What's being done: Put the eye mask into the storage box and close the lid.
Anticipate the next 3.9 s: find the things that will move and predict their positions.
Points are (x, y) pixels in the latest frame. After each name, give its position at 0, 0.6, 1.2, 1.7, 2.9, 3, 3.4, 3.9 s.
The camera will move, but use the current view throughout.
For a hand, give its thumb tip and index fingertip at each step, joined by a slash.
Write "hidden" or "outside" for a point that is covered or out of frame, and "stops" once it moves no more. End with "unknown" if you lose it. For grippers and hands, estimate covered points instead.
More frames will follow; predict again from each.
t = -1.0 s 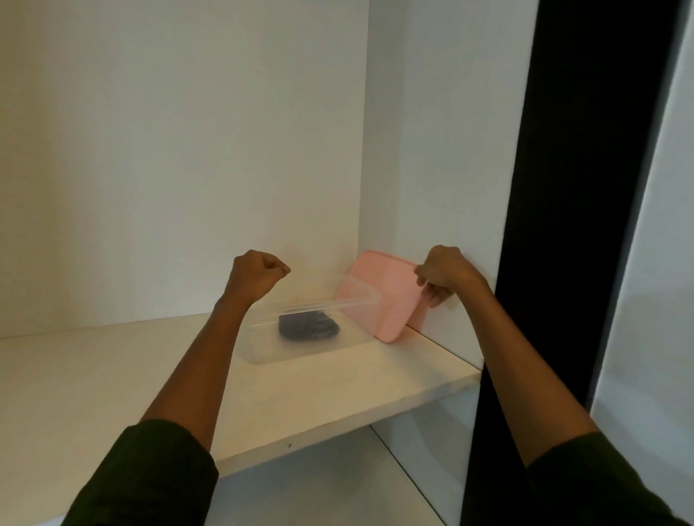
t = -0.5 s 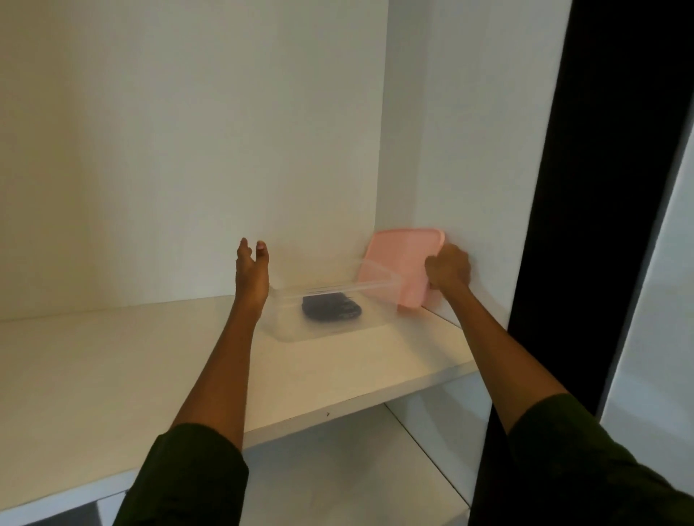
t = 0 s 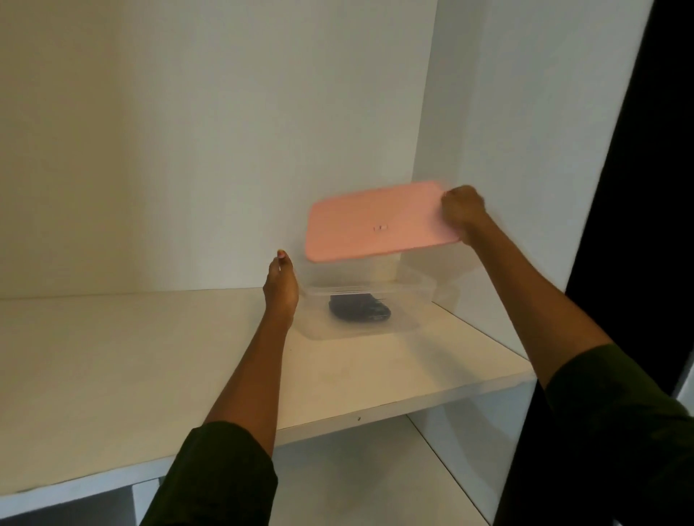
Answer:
pink plastic lid: (383, 221) (371, 264) (371, 274) (366, 276) (368, 277) (374, 278) stops
left hand: (277, 250)/(281, 258) (296, 259)/(295, 264) (304, 264)/(301, 263) (311, 260)/(299, 267) (306, 239)/(278, 265) (311, 249)/(291, 288) (316, 269)/(303, 297) (311, 264)/(303, 297)
right hand: (451, 198)/(449, 203) (422, 250)/(416, 251) (421, 264)/(423, 263) (400, 253)/(407, 260) (423, 247)/(435, 275) (425, 250)/(439, 285) (425, 261)/(442, 282) (426, 265)/(441, 281)

